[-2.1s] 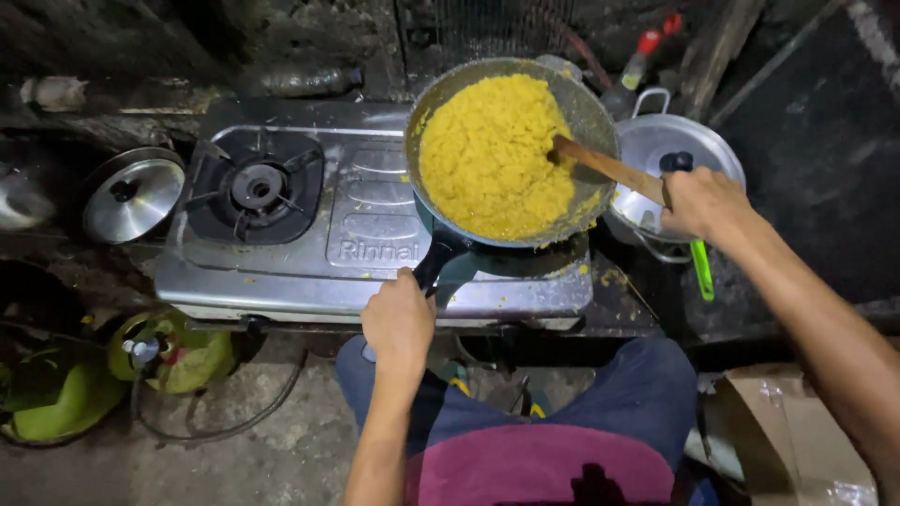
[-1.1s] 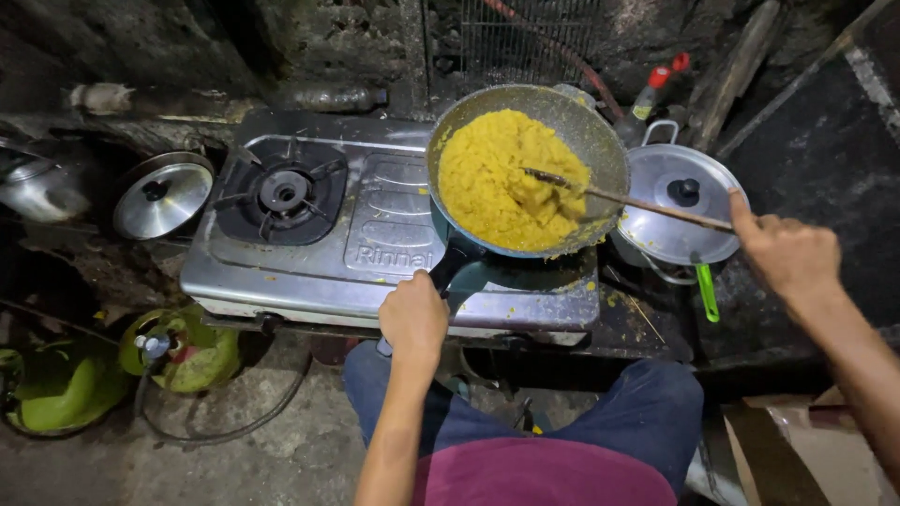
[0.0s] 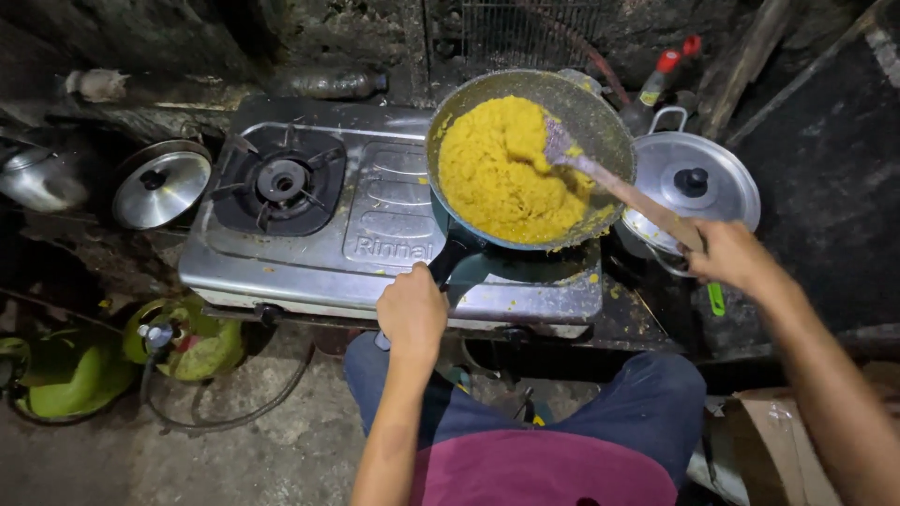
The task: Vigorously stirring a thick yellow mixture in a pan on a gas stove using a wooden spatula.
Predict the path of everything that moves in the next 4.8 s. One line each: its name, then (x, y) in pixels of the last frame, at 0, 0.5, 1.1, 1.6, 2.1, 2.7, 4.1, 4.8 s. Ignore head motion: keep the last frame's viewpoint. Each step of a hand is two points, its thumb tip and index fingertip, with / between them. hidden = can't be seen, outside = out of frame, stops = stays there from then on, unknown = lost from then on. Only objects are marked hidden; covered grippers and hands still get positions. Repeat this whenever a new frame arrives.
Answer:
wooden spatula: (626, 193) (665, 172) (635, 204) (629, 199) (604, 210) (662, 180) (660, 158) (630, 192)
right hand: (695, 255)/(682, 243) (774, 226)/(775, 220) (705, 263)/(702, 268) (700, 260)/(690, 220) (707, 263)/(686, 224) (755, 240)/(758, 218) (748, 249)/(753, 190) (718, 235)/(703, 235)

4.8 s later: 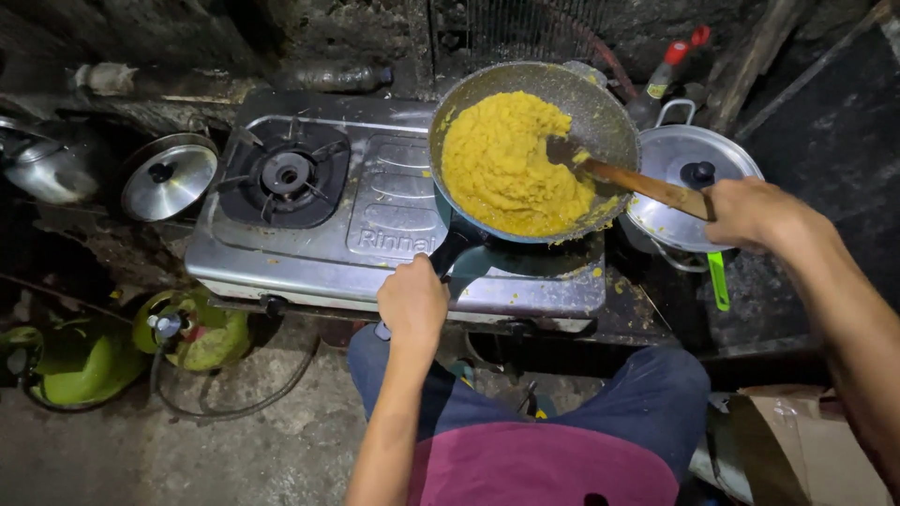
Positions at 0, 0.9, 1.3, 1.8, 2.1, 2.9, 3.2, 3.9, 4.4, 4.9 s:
wooden spatula: (636, 183) (609, 219) (659, 160) (681, 206) (634, 209) (597, 208) (609, 209) (657, 163) (633, 220) (588, 223)
right hand: (725, 225)/(710, 226) (708, 282)/(687, 230) (766, 235)/(759, 177) (791, 238)/(760, 221) (714, 254)/(705, 239) (633, 261)/(632, 255) (648, 273)/(648, 255) (771, 227)/(768, 212) (729, 255)/(722, 259) (629, 274)/(631, 269)

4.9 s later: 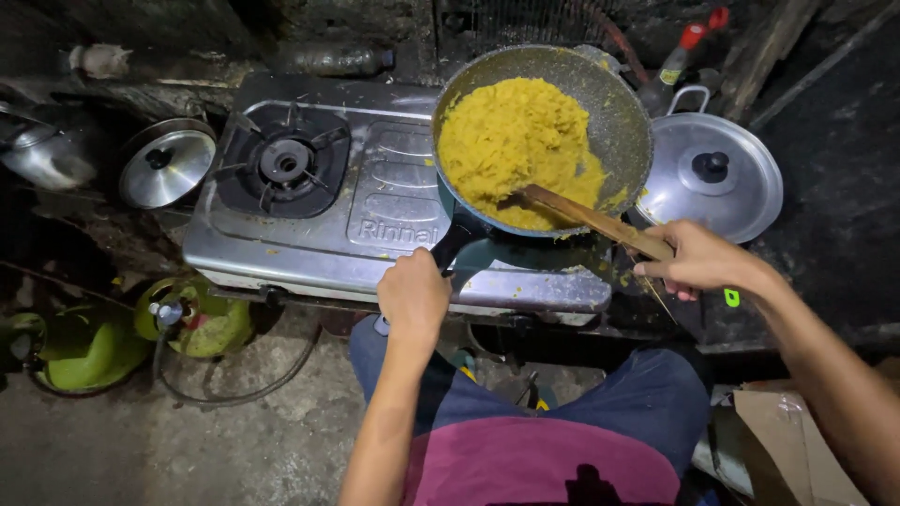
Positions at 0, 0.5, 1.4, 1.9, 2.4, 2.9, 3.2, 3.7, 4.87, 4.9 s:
wooden spatula: (593, 219) (583, 212) (553, 237) (686, 212) (612, 231) (572, 221) (571, 216) (581, 199) (626, 223) (621, 223)
right hand: (635, 272)/(637, 268) (623, 278)/(607, 261) (558, 323)/(537, 301) (773, 291)/(773, 222) (669, 290)/(667, 279) (597, 281)/(609, 251) (589, 288)/(601, 250) (595, 294)/(613, 250) (702, 292)/(686, 258) (689, 291)/(679, 265)

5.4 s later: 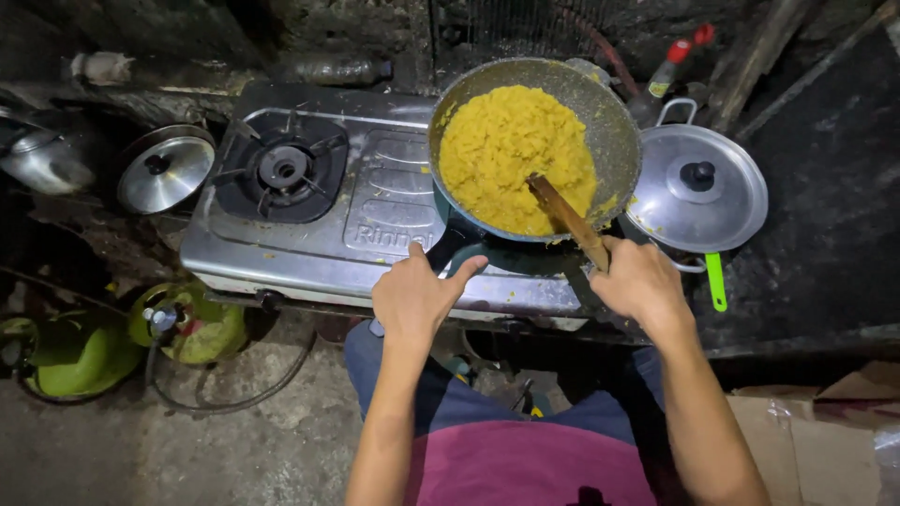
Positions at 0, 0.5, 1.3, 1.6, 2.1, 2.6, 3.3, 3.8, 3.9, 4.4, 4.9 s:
wooden spatula: (570, 219) (535, 187) (569, 222) (568, 218) (576, 223) (562, 209) (559, 202) (574, 191) (613, 189) (620, 199) (571, 227)
left hand: (486, 261)/(420, 260) (719, 453)/(617, 214) (651, 296)/(637, 234) (582, 281)/(592, 231) (455, 273)/(405, 244) (451, 262)/(419, 267) (446, 261)/(418, 272) (449, 261)/(418, 268) stops
right hand: (588, 278)/(601, 252) (591, 276)/(598, 260) (598, 275)/(596, 250) (570, 253)/(561, 200) (607, 282)/(613, 250) (574, 298)/(570, 274) (563, 329)/(556, 286) (598, 311)/(604, 273) (647, 297)/(658, 256) (688, 281)/(681, 232) (624, 283)/(605, 245)

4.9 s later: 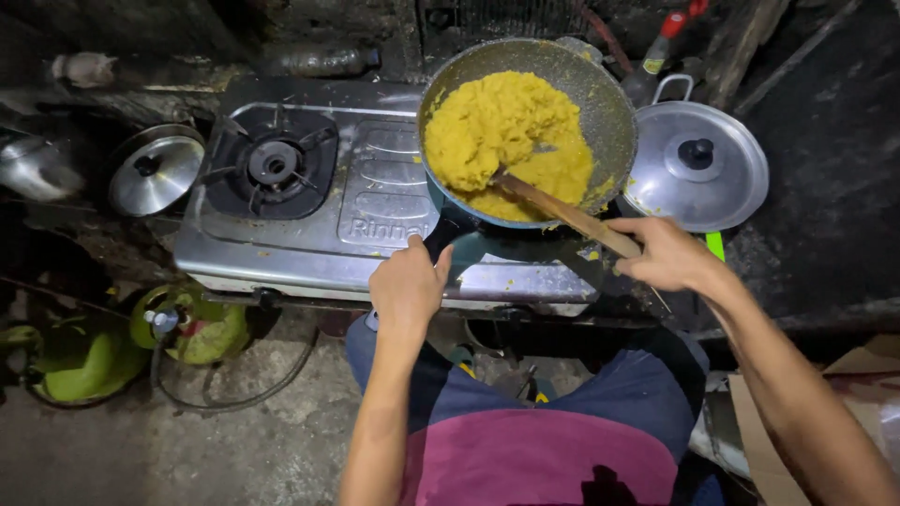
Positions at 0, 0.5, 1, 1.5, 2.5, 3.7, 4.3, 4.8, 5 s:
wooden spatula: (565, 211) (547, 194) (587, 173) (649, 168) (545, 199) (572, 214) (531, 181) (627, 157) (680, 149)
right hand: (621, 265)/(601, 228) (584, 294)/(577, 267) (614, 288)/(615, 248) (756, 200)/(728, 171) (556, 296)/(567, 290) (631, 262)/(611, 228) (543, 272)/(566, 282) (703, 254)/(699, 211) (783, 196)/(754, 176)

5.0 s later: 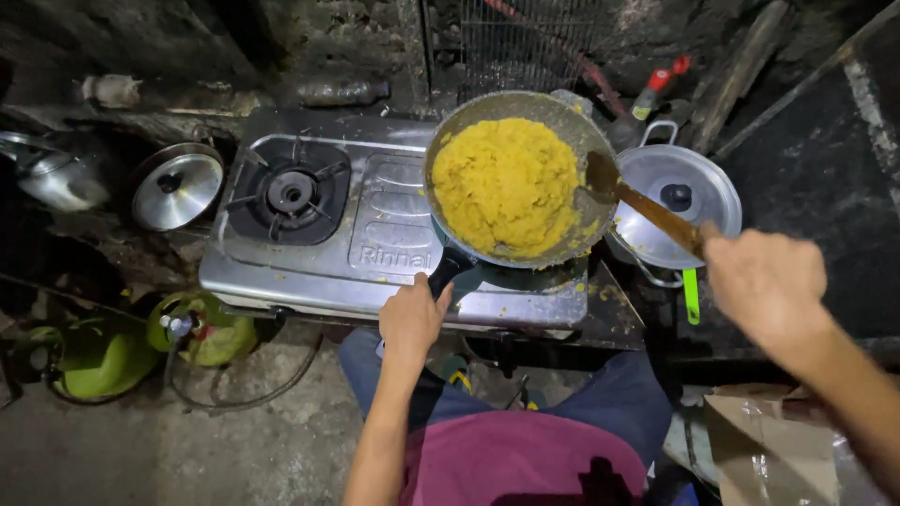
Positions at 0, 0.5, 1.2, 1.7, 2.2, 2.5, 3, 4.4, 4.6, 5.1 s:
wooden spatula: (650, 209) (607, 249) (512, 241) (554, 223) (569, 272) (539, 228) (582, 281) (562, 262) (570, 267) (576, 256)
right hand: (731, 259)/(711, 237) (694, 273)/(665, 254) (537, 322)/(527, 310) (572, 318)/(550, 295) (587, 351)/(605, 314) (551, 287)/(570, 261) (607, 353)/(618, 298) (549, 306)/(600, 268) (567, 302)/(626, 274) (582, 277)/(619, 250)

